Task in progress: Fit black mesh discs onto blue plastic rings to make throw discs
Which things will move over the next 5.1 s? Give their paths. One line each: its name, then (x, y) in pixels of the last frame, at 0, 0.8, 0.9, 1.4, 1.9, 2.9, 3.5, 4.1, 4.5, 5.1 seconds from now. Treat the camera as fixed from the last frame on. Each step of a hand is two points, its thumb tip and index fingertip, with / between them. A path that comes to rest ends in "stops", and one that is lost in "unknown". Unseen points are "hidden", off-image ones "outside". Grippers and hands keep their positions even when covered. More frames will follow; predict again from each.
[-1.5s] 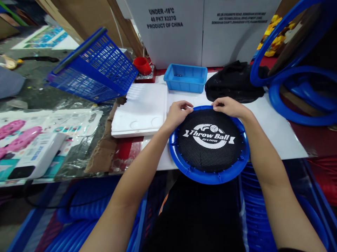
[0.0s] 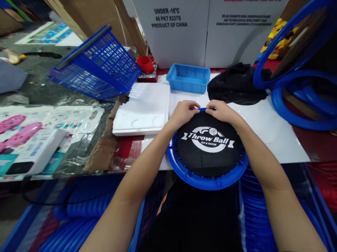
blue ring with black Throw Ball mesh: (207, 146) (207, 148) (207, 150) (206, 150) (207, 148) (204, 146) (215, 150) (219, 161) (220, 164) (222, 163)
plain blue plastic cover ring: (309, 100) (309, 100) (309, 100) (314, 101) outside (214, 137) (232, 137) (217, 167) (218, 168) (221, 163)
left hand: (199, 111)/(201, 110) (210, 126)/(211, 118) (215, 139)/(219, 123) (219, 156)/(225, 130) (195, 198)/(204, 203) (202, 177)/(200, 162) (204, 177)/(205, 150) (204, 192)/(206, 156) (205, 193)/(210, 158) (214, 190)/(217, 163)
right hand: (206, 110)/(206, 113) (209, 111)/(207, 114) (221, 98)/(217, 98) (271, 98)/(282, 94) (318, 73)/outside (248, 175)/(236, 153) (283, 181)/(279, 156) (258, 220)/(245, 191) (260, 220)/(251, 190) (266, 222)/(251, 191)

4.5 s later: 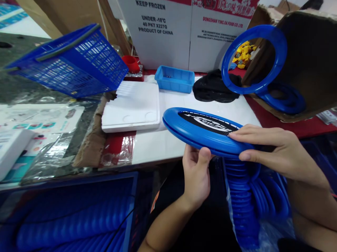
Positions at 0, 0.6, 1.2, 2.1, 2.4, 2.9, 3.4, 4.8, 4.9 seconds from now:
blue ring with black Throw Ball mesh: (210, 134) (211, 134) (211, 134) (213, 136) (208, 138) (207, 140) (207, 141) (210, 146) (210, 146)
plain blue plastic cover ring: (210, 130) (211, 130) (212, 131) (213, 135) (208, 138) (206, 140) (207, 141) (211, 145) (211, 145)
left hand: (203, 146)/(202, 132) (208, 146)/(207, 136) (208, 142)/(208, 132) (198, 152)/(204, 149) (203, 160)/(198, 160) (202, 159)/(193, 153) (199, 164)/(187, 158) (200, 166)/(192, 160) (200, 166)/(192, 160)
right hand: (235, 155)/(228, 137) (239, 159)/(229, 140) (241, 154)/(231, 137) (223, 167)/(212, 156) (214, 174)/(207, 167) (235, 160)/(241, 154) (237, 159)/(232, 156) (194, 136)/(193, 126) (194, 136)/(193, 125)

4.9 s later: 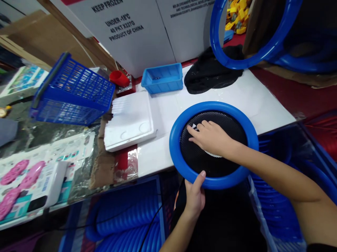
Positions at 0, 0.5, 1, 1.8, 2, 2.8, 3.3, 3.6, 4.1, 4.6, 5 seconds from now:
blue ring with black Throw Ball mesh: (213, 144) (213, 143) (209, 138) (205, 136) (205, 136) (219, 122) (223, 141) (222, 150) (226, 151) (226, 155) (228, 154)
plain blue plastic cover ring: (213, 144) (213, 143) (209, 138) (205, 136) (205, 136) (219, 119) (223, 136) (222, 145) (226, 146) (226, 151) (228, 149)
left hand: (204, 169)/(197, 162) (203, 170)/(196, 160) (205, 170)/(192, 161) (203, 168)/(192, 158) (199, 167)/(191, 163) (192, 140)/(202, 134) (202, 147)/(210, 125) (209, 168)/(221, 144) (201, 165)/(210, 145) (210, 175)/(218, 153) (203, 174)/(211, 156)
right hand: (190, 138)/(188, 126) (190, 139)/(186, 125) (247, 160)/(249, 152) (248, 150)/(243, 146) (246, 150)/(244, 148) (242, 136)/(230, 119) (241, 158)/(234, 129) (239, 171)/(230, 149) (256, 168)/(250, 143) (252, 175)/(239, 156) (264, 168)/(258, 143)

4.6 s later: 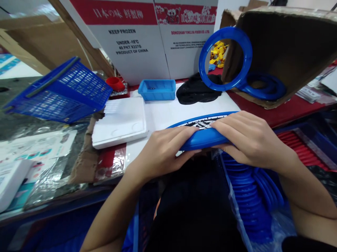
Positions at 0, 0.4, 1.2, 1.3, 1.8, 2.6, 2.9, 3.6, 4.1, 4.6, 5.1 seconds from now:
blue ring with black Throw Ball mesh: (204, 132) (206, 132) (213, 137) (212, 135) (209, 140) (209, 138) (211, 138) (214, 137) (213, 138) (212, 142) (209, 139)
plain blue plastic cover ring: (204, 130) (205, 129) (213, 134) (212, 132) (208, 136) (209, 135) (211, 135) (214, 134) (213, 136) (212, 140) (209, 136)
left hand: (195, 149)/(200, 131) (190, 150)/(195, 133) (190, 151)/(197, 134) (186, 151)/(193, 135) (190, 158)/(198, 135) (186, 155)/(196, 134) (187, 154)/(198, 134) (190, 153)/(201, 135) (194, 158)/(204, 142) (179, 155)/(186, 139) (211, 160)/(221, 138)
right hand: (217, 141)/(211, 131) (225, 140)/(219, 122) (233, 146)/(227, 132) (232, 147)/(228, 131) (230, 157)/(224, 134) (229, 157)/(225, 139) (229, 158)/(221, 137) (237, 148)/(219, 139) (231, 159)/(221, 142) (239, 157)/(235, 136) (229, 156)/(225, 135)

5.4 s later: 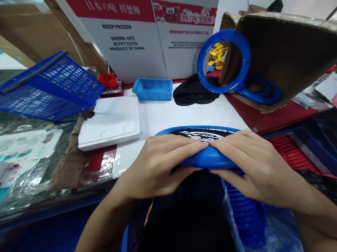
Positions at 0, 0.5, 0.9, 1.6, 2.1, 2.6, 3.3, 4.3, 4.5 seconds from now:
blue ring with black Throw Ball mesh: (203, 146) (200, 145) (202, 143) (206, 138) (209, 144) (203, 149) (202, 143) (205, 138) (203, 142)
plain blue plastic cover ring: (203, 143) (201, 141) (202, 140) (207, 136) (209, 140) (203, 146) (202, 141) (205, 136) (203, 140)
left hand: (198, 165)/(210, 147) (162, 154)/(169, 135) (195, 163)/(207, 144) (209, 158)/(220, 140) (173, 153)/(184, 130) (199, 174)/(207, 149) (189, 167)/(196, 144) (181, 150)/(186, 126) (180, 152)/(190, 135)
right hand: (216, 166)/(207, 149) (236, 157)/(229, 142) (226, 161)/(218, 142) (218, 152)/(210, 135) (234, 149)/(229, 132) (220, 167)/(215, 147) (214, 160)/(216, 140) (223, 153)/(227, 135) (215, 159)/(219, 137)

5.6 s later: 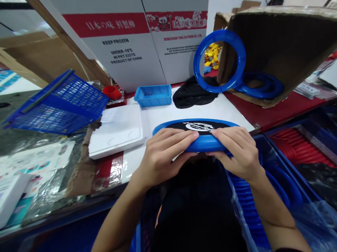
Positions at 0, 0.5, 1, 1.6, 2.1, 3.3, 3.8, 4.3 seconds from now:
blue ring with black Throw Ball mesh: (198, 134) (196, 140) (196, 138) (196, 142) (195, 141) (192, 140) (87, 229) hidden
plain blue plastic cover ring: (198, 132) (196, 138) (196, 136) (196, 140) (195, 138) (191, 139) (85, 226) hidden
left hand: (193, 154)/(200, 138) (181, 161)/(187, 139) (184, 156)/(186, 139) (191, 165)/(199, 143) (191, 161)/(199, 146) (170, 158)/(166, 141) (147, 211)/(130, 181) unknown
right hand: (212, 150)/(211, 133) (219, 151)/(219, 132) (212, 149)/(214, 133) (219, 156)/(217, 136) (212, 156)/(212, 140) (222, 156)/(222, 139) unknown

